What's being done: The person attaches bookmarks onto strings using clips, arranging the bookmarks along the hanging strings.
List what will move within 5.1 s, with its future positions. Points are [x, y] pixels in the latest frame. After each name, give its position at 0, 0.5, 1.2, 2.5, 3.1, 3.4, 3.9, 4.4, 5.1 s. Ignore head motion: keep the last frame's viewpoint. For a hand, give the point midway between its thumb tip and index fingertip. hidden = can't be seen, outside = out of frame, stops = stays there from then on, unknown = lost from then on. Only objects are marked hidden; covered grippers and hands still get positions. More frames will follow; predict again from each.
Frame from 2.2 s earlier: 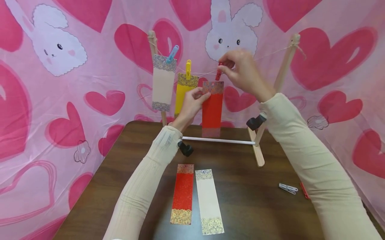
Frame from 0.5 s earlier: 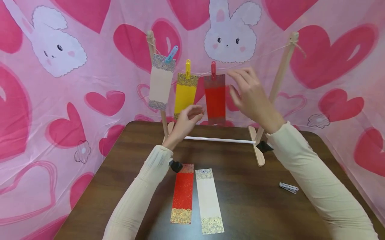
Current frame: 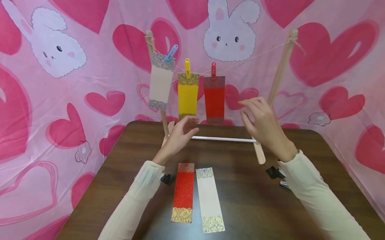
red bookmark with gold ends: [183, 192] [183, 192] [183, 192] [184, 191] [187, 194] [184, 190] [182, 181] [181, 177] [185, 174]
gray clip: [284, 185] [284, 185] hidden [289, 184] [290, 182] [295, 178] [299, 179] [298, 181] [293, 180]
left hand: [198, 125] [193, 135] [187, 156] [186, 167] [184, 173] [183, 169] [185, 159] [187, 154] [188, 151]
right hand: [241, 108] [253, 129] [276, 161] [292, 183] [294, 184] [301, 181] [307, 182] [307, 181] [305, 179]

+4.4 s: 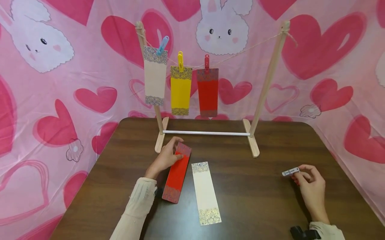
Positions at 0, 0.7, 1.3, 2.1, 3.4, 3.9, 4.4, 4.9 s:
red bookmark with gold ends: [177, 173] [181, 169] [188, 168] [193, 157] [221, 118] [232, 99] [237, 95] [235, 101]
gray clip: [291, 172] [286, 171] [281, 165] [291, 147] [286, 97] [264, 59] [246, 44] [246, 57]
left hand: [182, 150] [183, 147] [189, 143] [198, 137] [218, 98] [223, 78] [228, 74] [228, 82]
right hand: [299, 172] [298, 169] [288, 165] [296, 150] [290, 100] [265, 60] [245, 40] [244, 52]

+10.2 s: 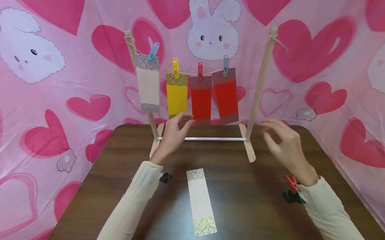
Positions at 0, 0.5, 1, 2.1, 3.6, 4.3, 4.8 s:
white bookmark with gold ends: [201, 201] [201, 201] [201, 201] [201, 200] [202, 187] [199, 176] [202, 173]
red clip: [292, 183] [292, 183] [292, 183] [293, 184] [293, 180] [294, 177] [296, 176]
left hand: [194, 119] [187, 141] [194, 150] [195, 176] [198, 160] [199, 154] [203, 151]
right hand: [263, 127] [284, 160] [300, 171] [291, 184] [295, 182] [300, 178] [301, 175]

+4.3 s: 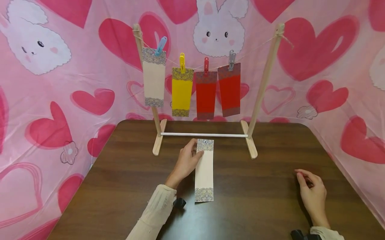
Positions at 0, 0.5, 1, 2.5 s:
white bookmark with gold ends: [205, 170] [207, 166] [223, 149] [264, 82]
red clip: [297, 173] [298, 171] [302, 158] [298, 44]
left hand: [203, 149] [207, 146] [222, 130] [257, 60]
right hand: [301, 174] [302, 171] [309, 155] [307, 35]

